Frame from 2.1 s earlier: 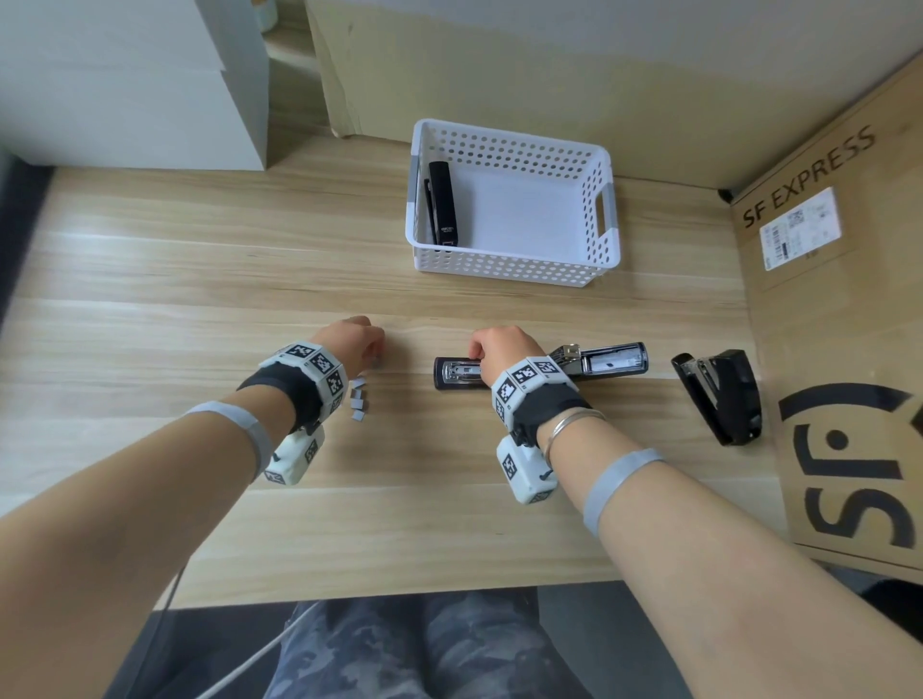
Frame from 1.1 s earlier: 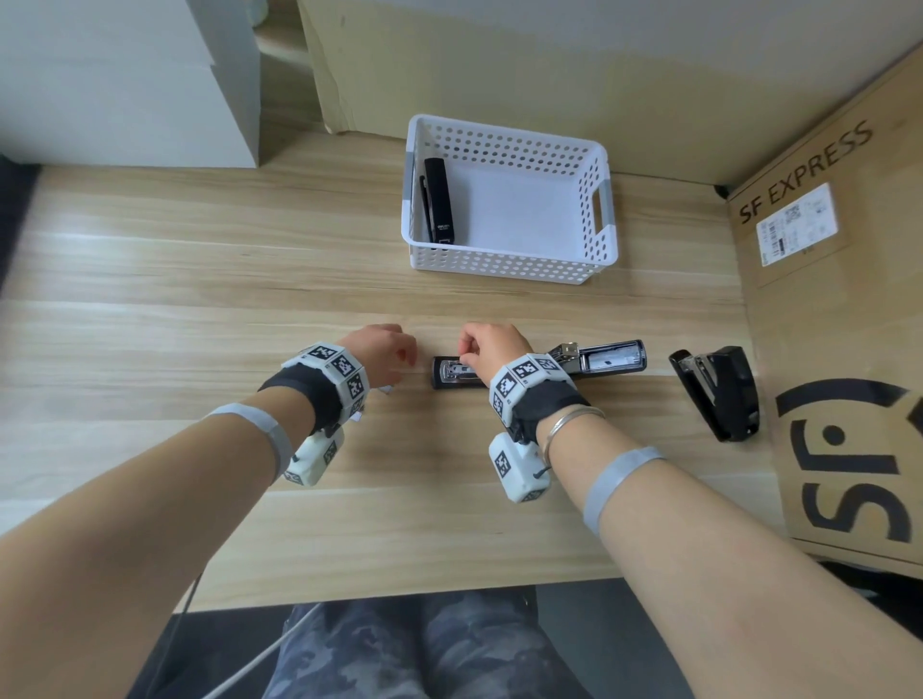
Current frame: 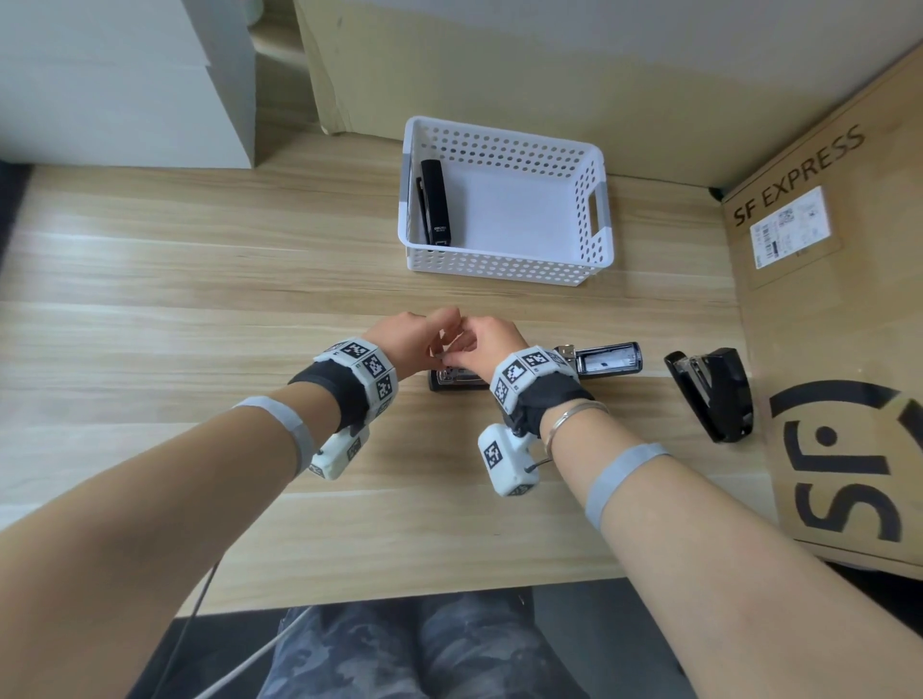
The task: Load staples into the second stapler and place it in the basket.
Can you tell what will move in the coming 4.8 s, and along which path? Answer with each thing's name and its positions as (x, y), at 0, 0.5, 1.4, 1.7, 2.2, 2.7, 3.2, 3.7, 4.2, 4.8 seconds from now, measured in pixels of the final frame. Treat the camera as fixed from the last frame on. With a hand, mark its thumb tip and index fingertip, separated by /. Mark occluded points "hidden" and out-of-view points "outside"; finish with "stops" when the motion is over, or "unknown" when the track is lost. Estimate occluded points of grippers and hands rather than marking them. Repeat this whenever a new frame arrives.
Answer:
small staple strip: (446, 347) (465, 368) hidden hidden hidden hidden hidden hidden hidden hidden
small staple strip: hidden hidden hidden hidden (435, 339) (459, 372) (458, 371) hidden hidden hidden
left hand: (447, 362)/(445, 332) (429, 372)/(442, 360) (350, 379)/(355, 372) (365, 363)/(370, 364) (430, 336)/(426, 330) (417, 368)/(432, 363) (405, 367)/(430, 363) (385, 360)/(411, 360) (349, 374)/(372, 375) (407, 371)/(440, 356)
right hand: (442, 358)/(446, 345) (470, 369)/(462, 366) (486, 362)/(465, 359) (466, 354)/(455, 356) (433, 348)/(436, 334) (462, 367)/(457, 364) (461, 359)/(457, 362) (496, 361)/(469, 362) (493, 357)/(470, 359) (585, 303)/(573, 314)

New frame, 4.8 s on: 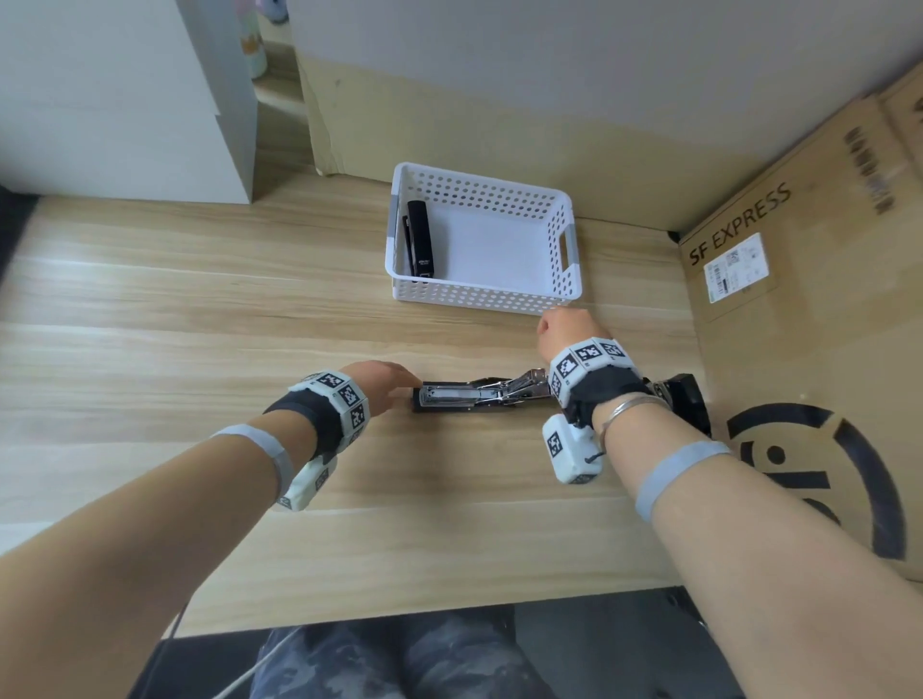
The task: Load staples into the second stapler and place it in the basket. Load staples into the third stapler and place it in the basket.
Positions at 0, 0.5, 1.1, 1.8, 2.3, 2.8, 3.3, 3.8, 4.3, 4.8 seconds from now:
grey and black stapler: (508, 391) (501, 388) (445, 387) (460, 387) (475, 317) (478, 219) (466, 228) (467, 239) stops
black stapler: (684, 401) (684, 401) (684, 401) (684, 401) (684, 401) (684, 401) (684, 401) (668, 400) (652, 400) (550, 363)
left hand: (391, 392)/(423, 378) (387, 375)/(429, 379) (383, 378)/(424, 378) (389, 325)/(405, 334) (389, 260)/(397, 251) (398, 218)/(398, 214) (396, 219)/(398, 215) (419, 233)/(422, 231) (464, 337)/(473, 341) (453, 365)/(463, 347)
right hand: (555, 330)/(545, 340) (541, 381)/(534, 370) (445, 407)/(451, 381) (487, 422)/(481, 386) (498, 348)/(501, 326) (470, 258)/(486, 260) (450, 257)/(469, 263) (577, 245)/(578, 253) (654, 388)/(671, 372) (561, 348)/(548, 328)

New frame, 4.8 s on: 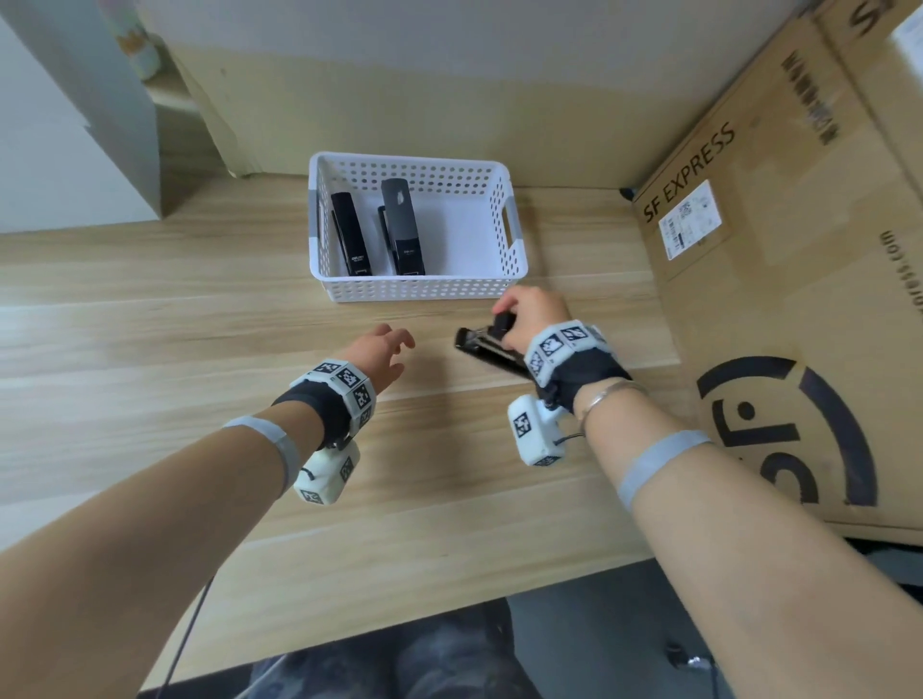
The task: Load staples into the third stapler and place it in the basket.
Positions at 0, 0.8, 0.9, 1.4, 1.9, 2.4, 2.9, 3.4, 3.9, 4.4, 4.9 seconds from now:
black stapler: (498, 350) (431, 378) (432, 376) (430, 374) (410, 377) (408, 385) stops
small staple strip: hidden hidden hidden hidden hidden hidden hidden (333, 361) (347, 361) (361, 385) (362, 386)
left hand: (400, 365)/(410, 344) (394, 392)/(394, 369) (396, 393)/(394, 370) (392, 390)/(388, 376) (344, 391)/(344, 383) (273, 434)/(285, 426) (279, 422)/(282, 417) (328, 365)/(327, 355) (345, 370)/(340, 347) (328, 389)/(341, 372) (310, 406)/(324, 394)
right hand: (508, 333)/(492, 313) (475, 366)/(469, 358) (480, 378)/(472, 363) (481, 372)/(456, 359) (438, 391)/(424, 375) (368, 354)/(363, 357) (374, 358)/(361, 363) (343, 356)/(339, 362) (342, 368)/(351, 361) (364, 379)/(357, 381) (360, 377)/(364, 383)

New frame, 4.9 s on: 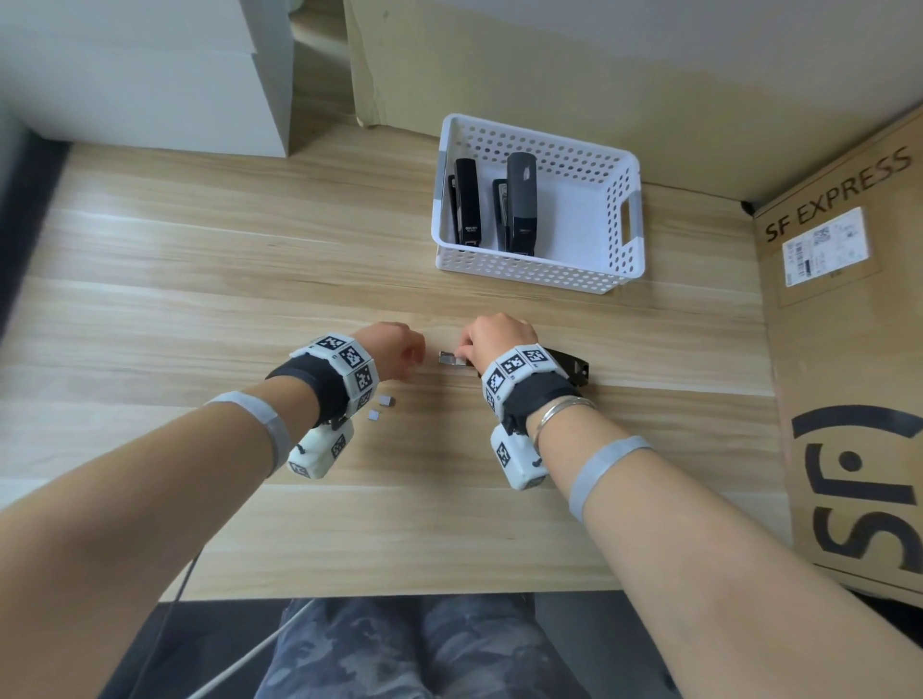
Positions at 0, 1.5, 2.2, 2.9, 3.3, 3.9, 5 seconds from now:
small staple strip: (374, 415) (464, 358) hidden hidden hidden hidden hidden
small staple strip: (385, 401) (385, 401) (385, 401) (389, 399) (391, 399) hidden (452, 357)
left hand: (405, 368)/(418, 358) (415, 361)/(425, 351) (386, 405)/(396, 382) (397, 394)/(401, 384) (390, 390)/(396, 384) (407, 380)/(408, 369) (420, 357)/(440, 349)

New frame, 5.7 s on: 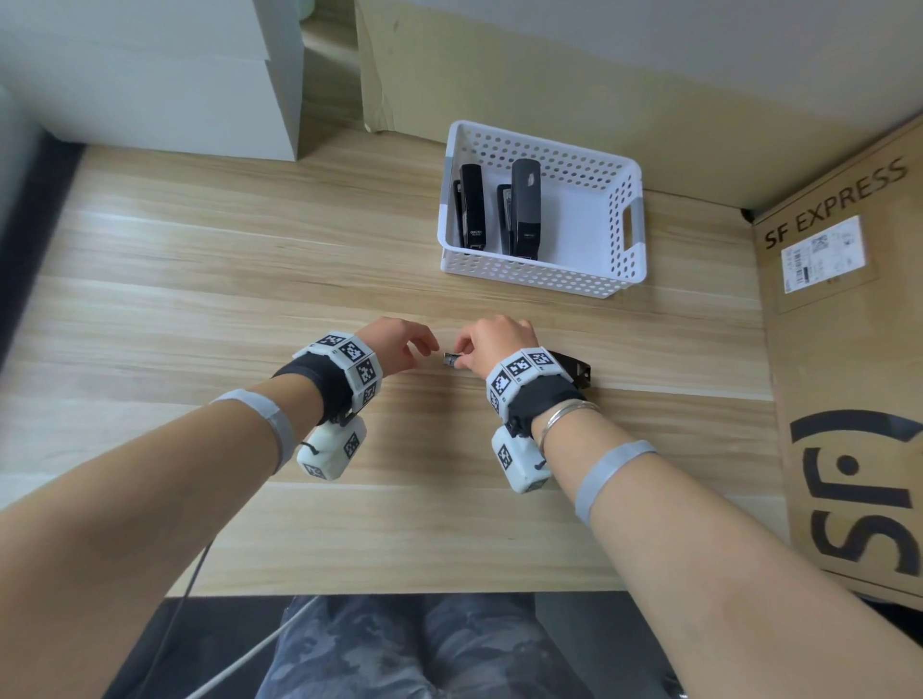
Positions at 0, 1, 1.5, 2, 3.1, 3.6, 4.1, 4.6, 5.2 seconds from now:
small staple strip: hidden hidden hidden hidden (354, 398) (379, 397) (441, 344) (462, 358) (457, 358)
left hand: (409, 357)/(433, 348) (425, 363)/(443, 351) (444, 345)/(449, 343) (434, 348)/(447, 344) (364, 390)/(371, 365) (382, 395)/(383, 386) (434, 352)/(434, 337) (432, 342)/(432, 337) (431, 354)/(434, 355)

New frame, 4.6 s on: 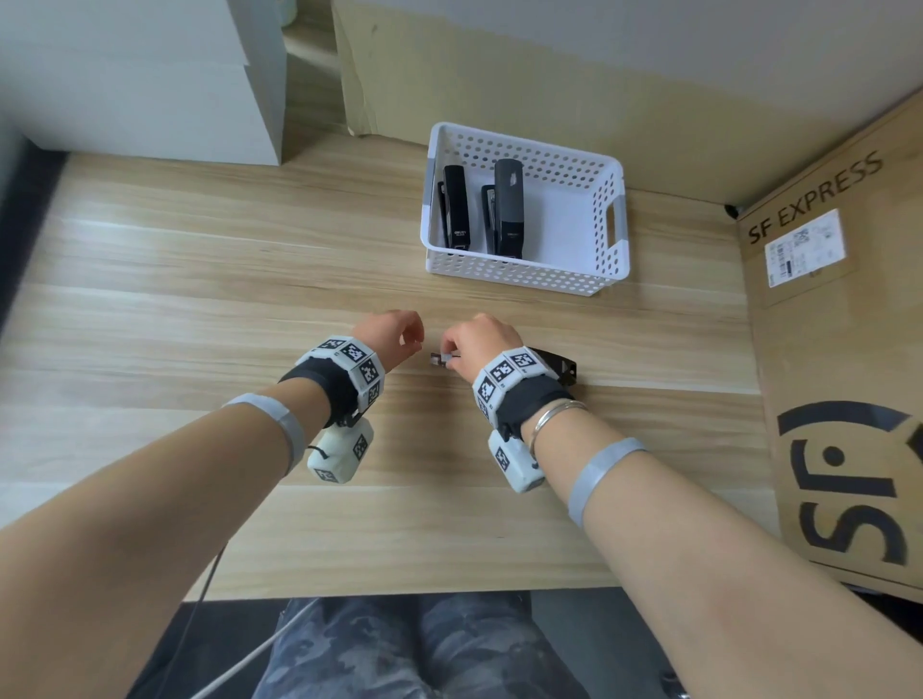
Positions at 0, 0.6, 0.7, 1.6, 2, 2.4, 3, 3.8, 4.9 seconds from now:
small staple strip: (447, 357) (442, 358) (441, 359) (439, 358) (439, 358) (435, 355) (434, 346) (433, 333) (440, 357)
left hand: (417, 342)/(417, 337) (417, 354)/(420, 355) (414, 354)/(417, 356) (412, 359)/(415, 358) (413, 360)/(417, 359) (416, 359)/(420, 357) (412, 361)/(417, 359) (428, 337)/(427, 333) (413, 355)/(422, 358)
right hand: (447, 351)/(443, 345) (435, 351)/(447, 353) (436, 341)/(448, 350) (439, 353)/(435, 355) (432, 354)/(439, 339) (441, 350)/(437, 348) (452, 346)/(455, 350) (434, 333)/(436, 325) (438, 356)/(444, 355)

